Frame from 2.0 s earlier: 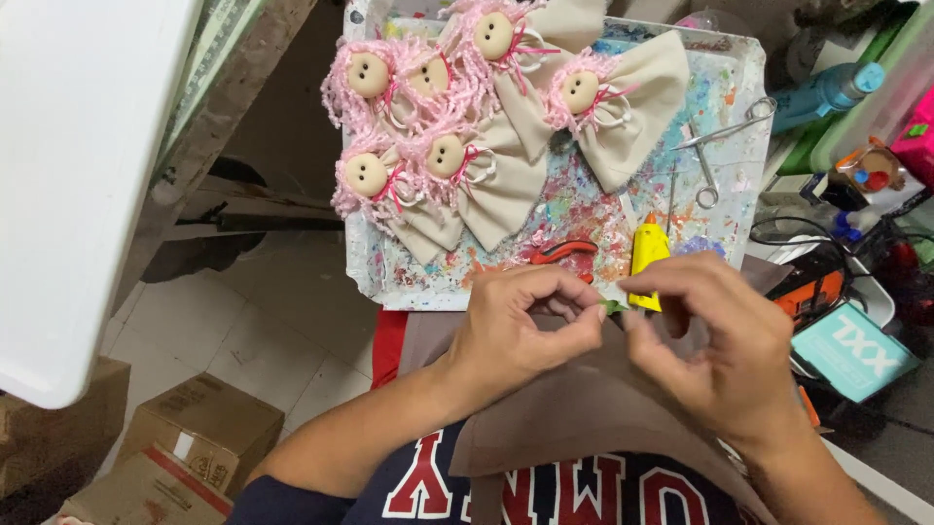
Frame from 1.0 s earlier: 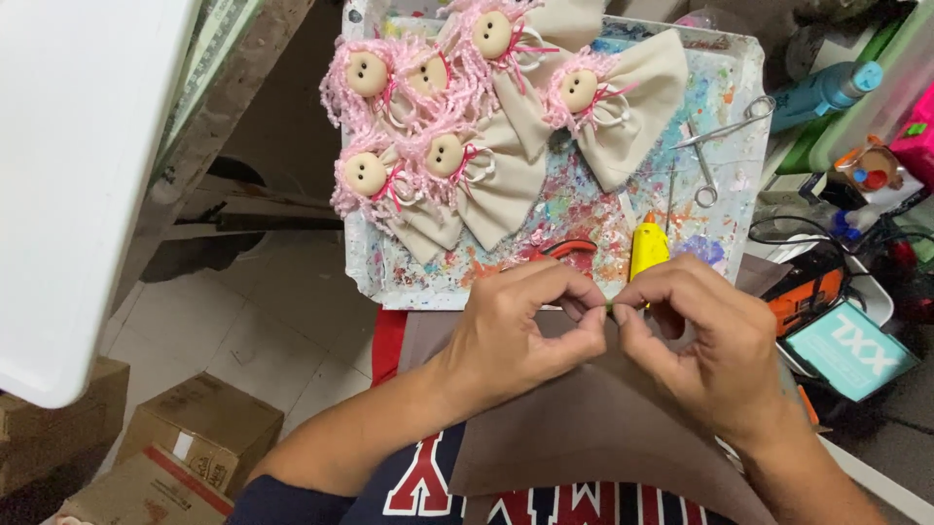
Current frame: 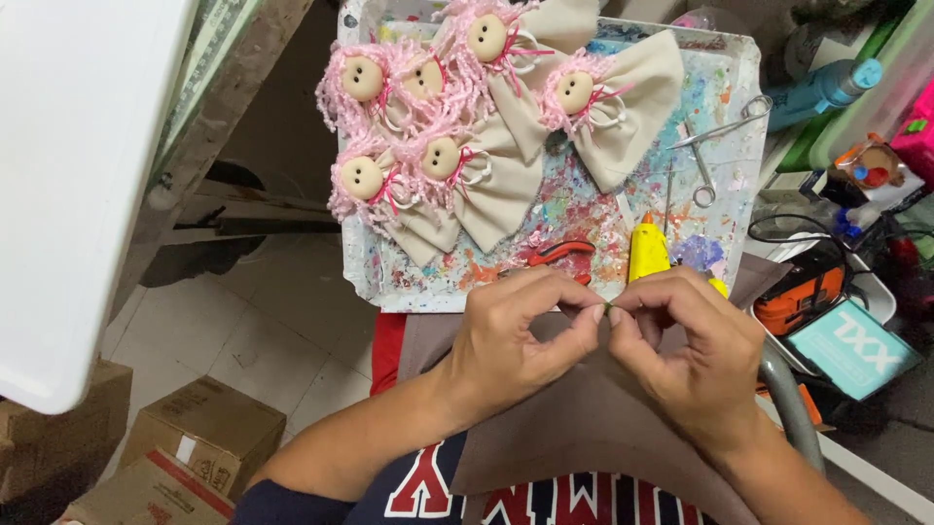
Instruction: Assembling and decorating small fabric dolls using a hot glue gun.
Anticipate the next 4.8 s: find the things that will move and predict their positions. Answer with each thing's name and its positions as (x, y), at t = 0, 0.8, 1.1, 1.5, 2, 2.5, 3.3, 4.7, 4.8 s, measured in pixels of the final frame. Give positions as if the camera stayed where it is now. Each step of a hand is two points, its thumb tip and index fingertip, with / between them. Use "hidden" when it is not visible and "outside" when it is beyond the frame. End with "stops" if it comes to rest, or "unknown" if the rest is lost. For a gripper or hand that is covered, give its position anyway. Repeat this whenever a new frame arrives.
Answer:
small metal scissors: (705, 147) (707, 155) (839, 91) (707, 300) (675, 311) (640, 324) (602, 359) stops
small green leaf: (607, 306) (577, 285) (567, 279) (564, 271) (560, 270) (563, 270) (581, 285) (596, 292) (596, 292)
left hand: (595, 307)/(595, 306) (563, 292)/(565, 290) (555, 285)/(554, 283) (548, 273)/(550, 276) (548, 272)/(548, 279) (549, 275)/(551, 274) (569, 290)/(565, 291) (580, 297)/(580, 301) (583, 302)/(580, 304)
right hand: (619, 306)/(623, 312) (734, 142)/(733, 143) (841, 113)/(837, 126) (731, 269)/(707, 283) (621, 358)/(619, 377) (657, 347)/(642, 291) (579, 404)/(605, 382) (577, 399)/(599, 376) (577, 398)/(599, 377)

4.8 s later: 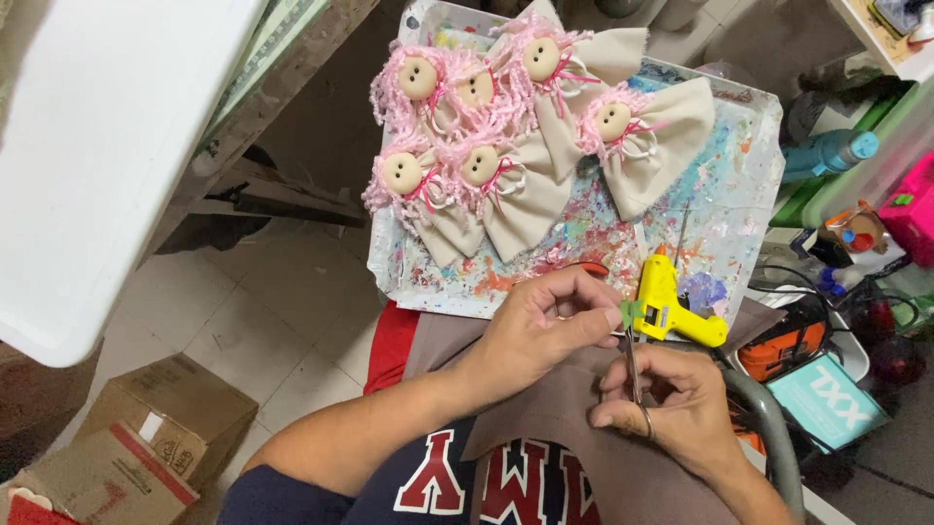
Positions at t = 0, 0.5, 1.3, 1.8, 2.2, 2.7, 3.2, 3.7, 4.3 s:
small metal scissors: (633, 372) (633, 372) (627, 370) (651, 378) (756, 179) (720, 212) (702, 202) stops
small green leaf: (629, 312) (632, 311) (630, 312) (583, 281) (541, 294) (550, 300) (549, 287) (543, 284) (538, 283)
left hand: (616, 319)/(610, 322) (616, 318)/(612, 309) (610, 311)/(607, 309) (576, 279)/(576, 284) (539, 292)/(529, 294) (545, 300)/(545, 294) (542, 289)/(543, 285) (536, 286)/(540, 284) (534, 286)/(527, 274)
right hand: (588, 413)/(611, 396) (587, 414)/(610, 394) (580, 407)/(606, 401) (602, 407)/(654, 372) (741, 228)/(768, 212) (737, 230)/(739, 204) (560, 301)/(563, 285) (580, 269)/(581, 273) (623, 281)/(623, 257)

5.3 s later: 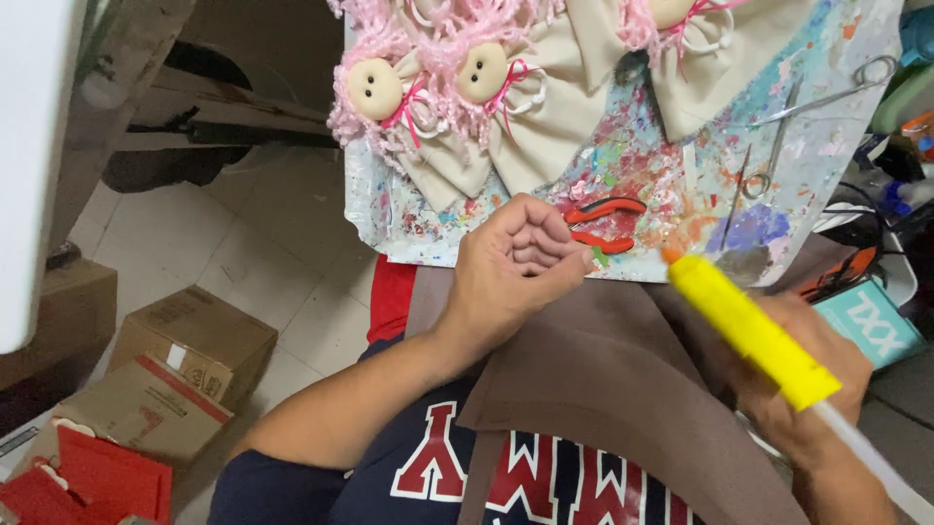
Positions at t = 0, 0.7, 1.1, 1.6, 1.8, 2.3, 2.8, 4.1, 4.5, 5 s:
yellow hot glue gun: (747, 330) (709, 349) (708, 347) (710, 349) (707, 350) (709, 351) (713, 353) (695, 243) stops
small green leaf: (598, 258) (613, 269) (615, 269) (616, 272) (615, 272) (617, 272) (618, 272) (543, 236) (550, 238) (558, 244)
tiny pink flower: hidden hidden hidden hidden hidden hidden hidden (577, 191) (596, 229) (574, 243)
left hand: (589, 261)/(568, 247) (605, 275)/(565, 265) (606, 278)/(569, 270) (608, 280)/(575, 272) (605, 282)/(572, 272) (605, 283)/(572, 274) (609, 280)/(573, 272) (532, 242)/(493, 228) (540, 244)/(499, 236) (550, 253)/(511, 242)
right hand: (734, 347)/(743, 310) (702, 368)/(709, 333) (698, 366)/(704, 330) (698, 366)/(706, 338) (694, 366)/(704, 335) (699, 371)/(705, 340) (703, 368)/(707, 341) (575, 196)/(588, 180) (594, 238)/(598, 227) (582, 255)/(579, 244)

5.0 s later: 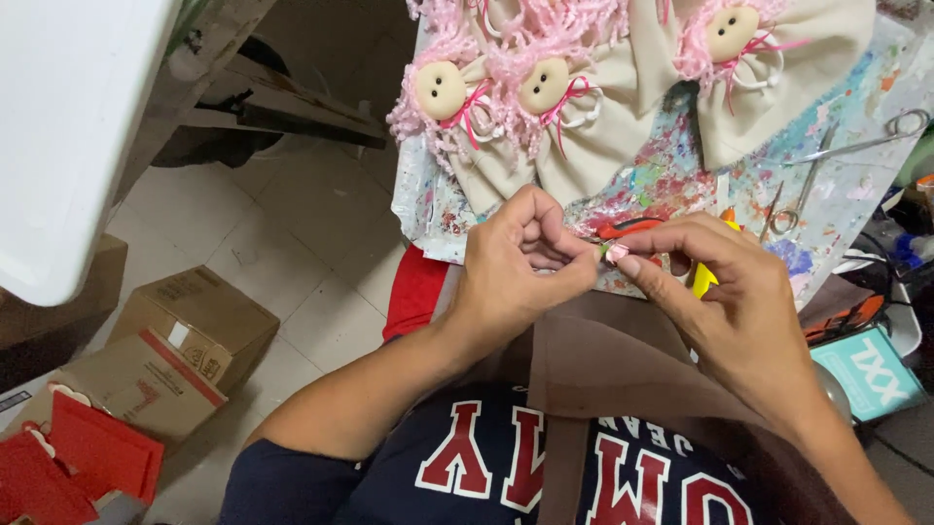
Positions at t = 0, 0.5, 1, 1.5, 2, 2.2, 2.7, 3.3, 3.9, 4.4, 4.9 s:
yellow hot glue gun: (709, 270) (709, 270) (709, 270) (709, 270) (709, 270) (709, 270) (709, 270) (709, 270) (709, 270) (730, 274) (741, 275)
small green leaf: (603, 252) (606, 250) (613, 246) (632, 246) (654, 246) (661, 255) (653, 272) (648, 279) (643, 286) (634, 286) (640, 279)
tiny pink flower: (616, 254) (616, 255) (629, 248) (657, 238) (664, 256) (662, 268) (660, 284) (643, 290) (645, 297) (642, 297) (651, 291)
left hand: (593, 261)/(557, 247) (591, 264)/(563, 245) (592, 236)/(568, 231) (624, 263)/(623, 253) (635, 262)/(640, 271) (638, 264)/(645, 276) (641, 287)/(649, 277) (649, 294)/(640, 293) (638, 299)/(634, 291) (630, 290)/(638, 286) (637, 287)/(642, 286)
right hand: (624, 266)/(621, 255) (625, 265)/(617, 256) (634, 258)/(634, 247) (661, 242)/(672, 241) (679, 258)/(677, 257) (690, 289)/(671, 273) (711, 333)/(669, 291) (706, 314)/(679, 292) (689, 324)/(657, 301) (756, 331)/(760, 288) (744, 317)/(763, 270)

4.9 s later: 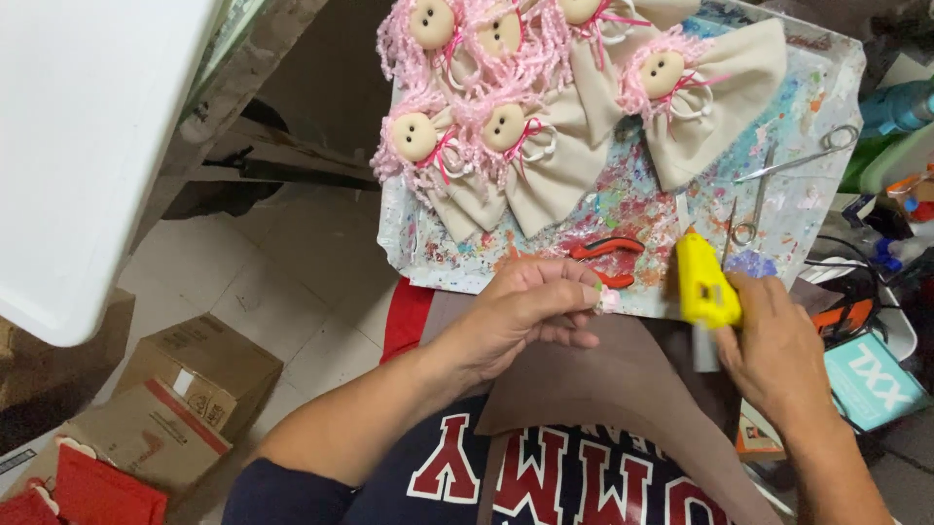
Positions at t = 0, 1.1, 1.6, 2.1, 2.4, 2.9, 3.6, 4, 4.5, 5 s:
yellow hot glue gun: (706, 286) (735, 384) (731, 380) (731, 379) (739, 378) (705, 353) (680, 242) stops
small green leaf: (598, 290) (626, 284) (625, 285) (625, 286) (626, 287) (610, 272) (569, 255) (571, 256) (569, 247) (571, 247)
tiny pink flower: (609, 300) (634, 297) (633, 298) (633, 298) (635, 300) (620, 280) (580, 263) stops
left hand: (595, 297)/(602, 297) (622, 291)/(622, 292) (622, 294)/(621, 292) (623, 297)/(621, 293) (625, 299)/(622, 295) (605, 281)/(604, 278) (565, 264)/(566, 265) (567, 265)/(567, 258) (571, 257)/(571, 257) (573, 257)/(571, 257)
right hand: (715, 325)/(727, 280) (696, 402)/(697, 378) (691, 398)/(697, 374) (695, 397)/(705, 381) (703, 392)/(705, 384) (712, 381)/(717, 344) (630, 233)/(647, 217) (618, 221)/(634, 220) (619, 261)/(617, 272) (601, 262)/(601, 275)

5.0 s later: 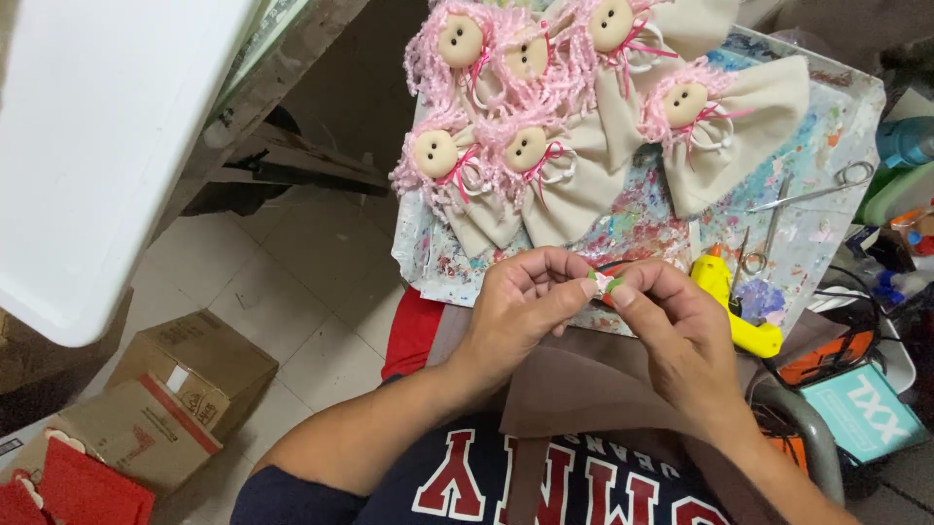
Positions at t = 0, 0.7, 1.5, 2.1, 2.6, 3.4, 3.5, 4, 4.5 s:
left hand: (594, 285)/(590, 284) (596, 286)/(592, 286) (596, 294)/(596, 287) (596, 298)/(591, 285) (593, 292)/(590, 286) (601, 302)/(599, 292) stops
right hand: (620, 290)/(618, 302) (634, 292)/(636, 294) (612, 305)/(623, 312) (615, 302)/(622, 299) (630, 300)/(641, 285) (620, 302)/(623, 295) (620, 304)/(623, 295) (628, 307)/(634, 280) (616, 312)/(614, 289)

